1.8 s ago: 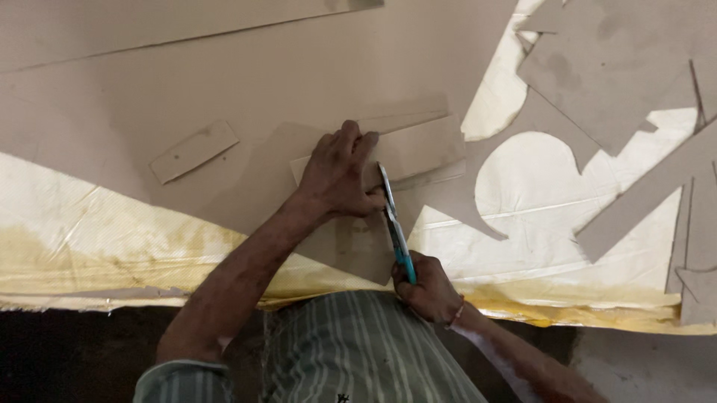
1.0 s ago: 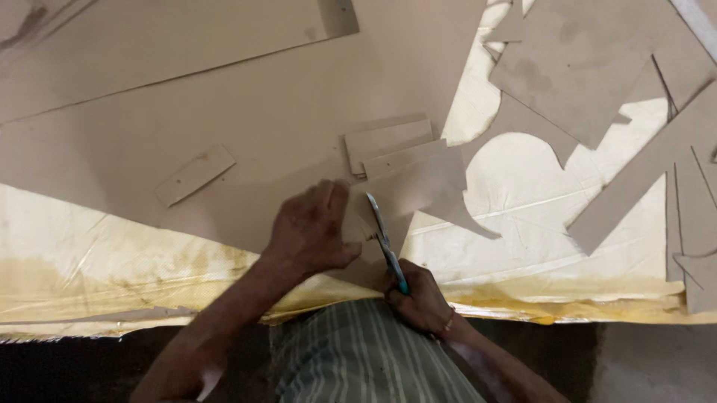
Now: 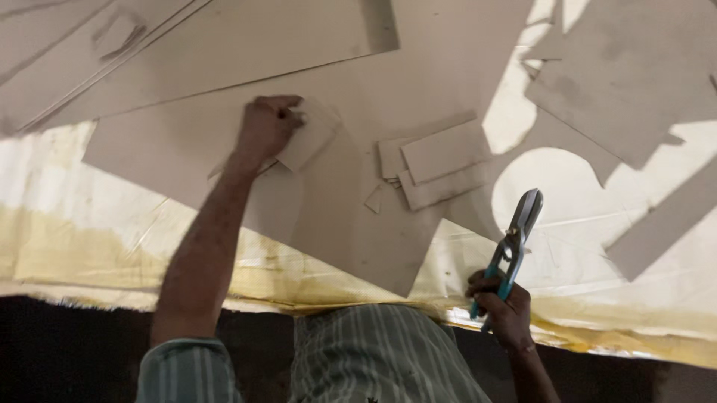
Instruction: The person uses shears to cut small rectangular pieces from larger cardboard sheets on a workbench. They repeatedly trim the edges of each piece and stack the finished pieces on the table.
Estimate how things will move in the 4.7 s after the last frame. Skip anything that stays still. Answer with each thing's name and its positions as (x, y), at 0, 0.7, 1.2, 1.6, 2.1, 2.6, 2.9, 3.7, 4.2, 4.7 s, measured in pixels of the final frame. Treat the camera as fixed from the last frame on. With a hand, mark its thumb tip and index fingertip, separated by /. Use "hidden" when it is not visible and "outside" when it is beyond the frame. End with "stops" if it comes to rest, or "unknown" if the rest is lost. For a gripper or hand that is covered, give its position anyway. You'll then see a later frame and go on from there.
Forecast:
teal-handled metal shears: (511, 252) (597, 326) (615, 337) (614, 286) (672, 283) (575, 252) (560, 252) (527, 236) (463, 200) (471, 222)
short wide cardboard strip: (306, 134) (300, 111) stops
long cardboard strip: (670, 218) (670, 218) (703, 237) (500, 279) (522, 311) (467, 251) (379, 158) (391, 154) (381, 160) (377, 161)
left hand: (302, 115)/(298, 99) (633, 263)/(632, 214) (610, 260)/(649, 216) (432, 288)/(437, 251) (412, 311)/(418, 287) (456, 286)/(444, 230) (377, 192)/(368, 145) (391, 182)/(384, 138) (404, 179)/(383, 139) (403, 178)/(383, 142)
right hand: (482, 297)/(475, 287) (524, 322)/(525, 313) (554, 342)/(552, 332) (561, 304)/(559, 295) (612, 302)/(589, 276) (536, 287)/(522, 272) (534, 283)/(518, 277) (511, 280)/(502, 263) (469, 225)/(454, 248) (461, 303)/(462, 280)

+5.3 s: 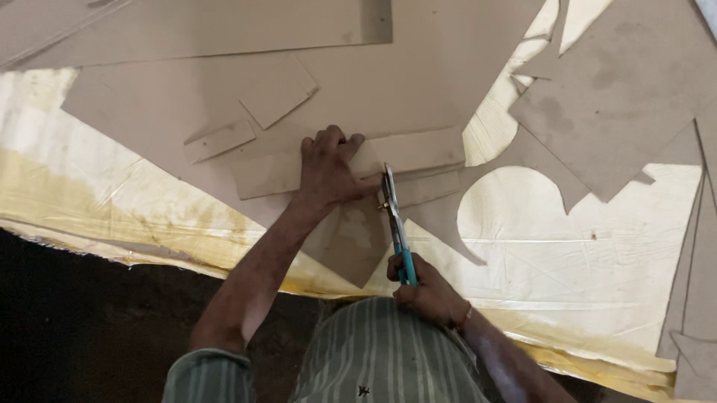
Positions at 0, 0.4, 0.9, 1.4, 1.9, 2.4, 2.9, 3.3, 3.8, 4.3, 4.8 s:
teal-handled metal shears: (395, 222) (396, 222) (390, 224) (403, 217) (510, 206) (453, 242) (423, 221) (418, 210) (412, 232) (401, 229) (401, 228)
long cardboard strip: (350, 162) (355, 174) (309, 207) (295, 259) (346, 179) (378, 157) (376, 159) (381, 161) (380, 161) (387, 165) (385, 170)
left hand: (380, 186)/(360, 141) (378, 194)/(362, 156) (367, 213)/(354, 170) (374, 259)/(363, 210) (339, 213)/(333, 162) (371, 200)/(371, 141) (371, 199)/(373, 142) (367, 193)/(371, 141) (370, 191)/(371, 143) (380, 192)/(379, 134) (378, 201)/(369, 126)
right hand: (400, 296)/(393, 269) (398, 292)/(398, 277) (395, 284)/(395, 278) (393, 269)/(387, 261) (471, 243)/(466, 235) (438, 302)/(434, 291) (419, 283)/(417, 273) (412, 261)/(413, 268) (419, 298)/(412, 285) (413, 297)/(409, 282) (413, 284)/(411, 282)

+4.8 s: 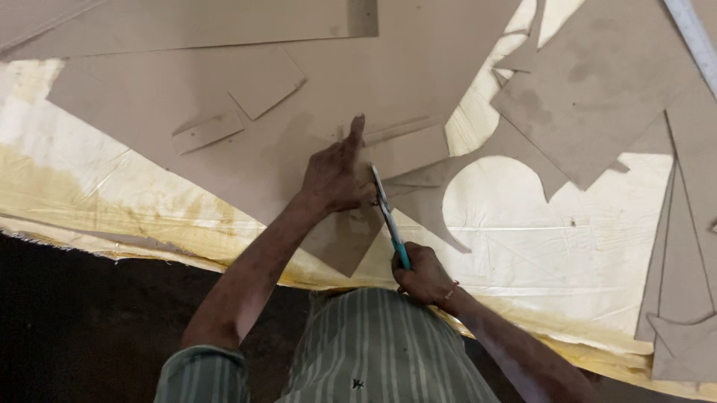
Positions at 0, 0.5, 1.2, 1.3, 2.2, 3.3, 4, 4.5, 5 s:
teal-handled metal shears: (388, 216) (385, 216) (417, 236) (430, 236) (416, 274) (513, 271) (515, 251) (509, 248) (498, 247)
long cardboard strip: (372, 160) (353, 186) (240, 132) (241, 133) (251, 143) stops
small cardboard rectangle: hidden (408, 176) (408, 176) (408, 176) (408, 176) (408, 176) (435, 149) (450, 156) (452, 164)
left hand: (365, 189)/(355, 114) (363, 206)/(356, 129) (280, 134)/(248, 80) (319, 141)/(285, 98) (418, 241)/(425, 257) (495, 223)/(481, 202) (428, 203)/(417, 181) (412, 173)/(449, 143) (403, 164)/(390, 156)
right hand: (400, 271)/(398, 269) (397, 267)/(398, 266) (421, 300)/(409, 288) (425, 302)/(414, 291) (420, 267)/(428, 269) (491, 332)/(475, 306) (484, 301)/(483, 267) (485, 299)/(482, 265) (477, 302)/(480, 263)

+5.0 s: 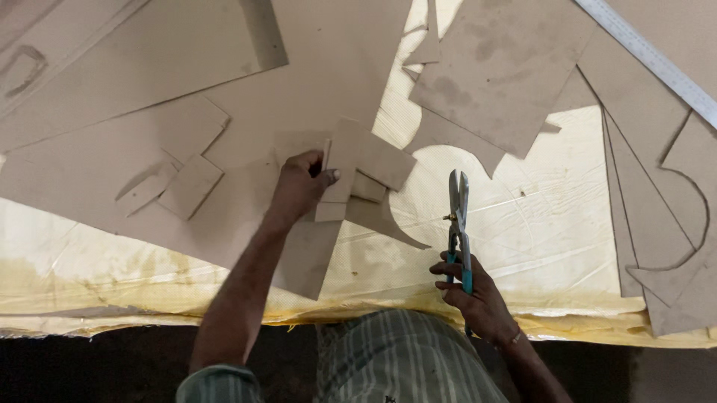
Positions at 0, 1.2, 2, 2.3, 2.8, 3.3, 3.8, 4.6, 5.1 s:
teal-handled metal shears: (458, 233) (463, 237) (464, 246) (463, 244) (471, 231) (463, 242) (479, 232) (461, 237) (459, 237)
small cardboard rectangle: (342, 168) (354, 155) stops
small cardboard rectangle: (326, 159) (443, 146) (444, 155) (449, 155) (466, 151) (449, 173) (392, 143) (447, 131) (446, 137)
left hand: (341, 174)/(328, 169) (458, 166)/(442, 153) (458, 179)/(452, 173) (461, 176)/(453, 172) (482, 170)/(483, 175) (473, 199)/(471, 198) (412, 160)/(415, 147) (453, 156)/(458, 156) (455, 166)/(458, 165)
right hand: (450, 294)/(446, 254) (452, 305)/(452, 243) (452, 314)/(450, 248) (449, 290)/(445, 255) (444, 277)/(443, 265) (442, 288)/(438, 284) (453, 296)/(446, 281) (443, 304)/(444, 251) (441, 306)/(430, 258)

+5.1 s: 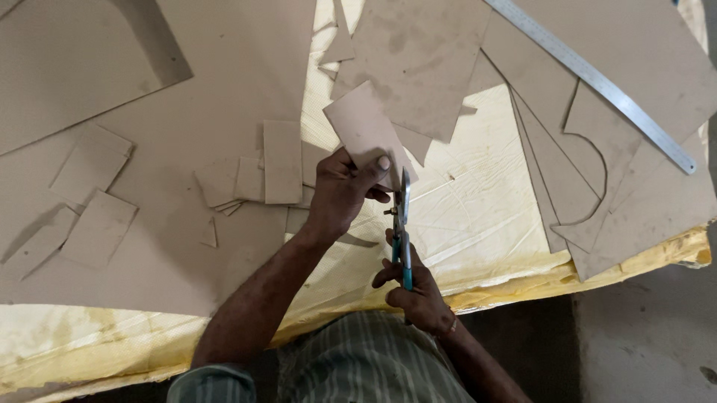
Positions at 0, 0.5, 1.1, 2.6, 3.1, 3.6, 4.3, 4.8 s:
small cardboard rectangle: (282, 162) (282, 162) (282, 162) (283, 148) (316, 142) (337, 142) (350, 148) (353, 154)
small cardboard rectangle: (369, 133) (373, 137) (371, 159) (403, 118) stops
left hand: (384, 160)/(387, 158) (387, 167)/(387, 168) (400, 177)/(401, 177) (294, 173)/(269, 150) (340, 146)/(336, 143) (366, 157)/(364, 154) (378, 173)/(378, 168) (379, 176)/(382, 172)
right hand: (397, 297)/(379, 253) (388, 260)/(385, 258) (396, 283)/(384, 250) (390, 283)/(375, 253) (392, 287)/(374, 245) (393, 290)/(382, 227) (396, 282)/(381, 244) (387, 264)/(379, 246)

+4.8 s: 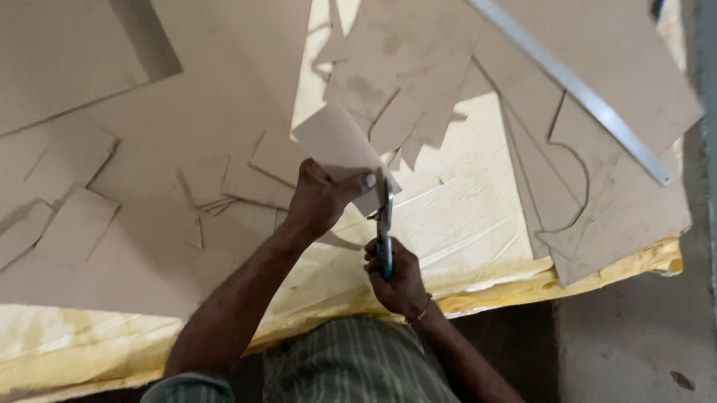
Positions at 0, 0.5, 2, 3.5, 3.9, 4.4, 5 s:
teal-handled metal shears: (384, 224) (389, 244) (384, 236) (382, 242) (376, 231) (415, 231) (389, 225)
small cardboard rectangle: (345, 157) (343, 188) (336, 148) (342, 174) (341, 177) (399, 112) (396, 116)
small cardboard rectangle: (280, 158) (280, 158) (280, 158) (280, 158) (280, 158) (280, 158) (298, 149)
left hand: (370, 180)/(373, 176) (374, 213)/(376, 200) (357, 173)/(360, 163) (376, 196)/(383, 195) (374, 201)/(376, 196) (395, 123)/(372, 127) (291, 148)/(281, 135)
right hand: (375, 267)/(368, 250) (379, 277)/(372, 274) (382, 300)/(363, 253) (376, 300)/(360, 267) (368, 270)/(366, 266) (392, 297)/(383, 289) (384, 298)/(374, 292)

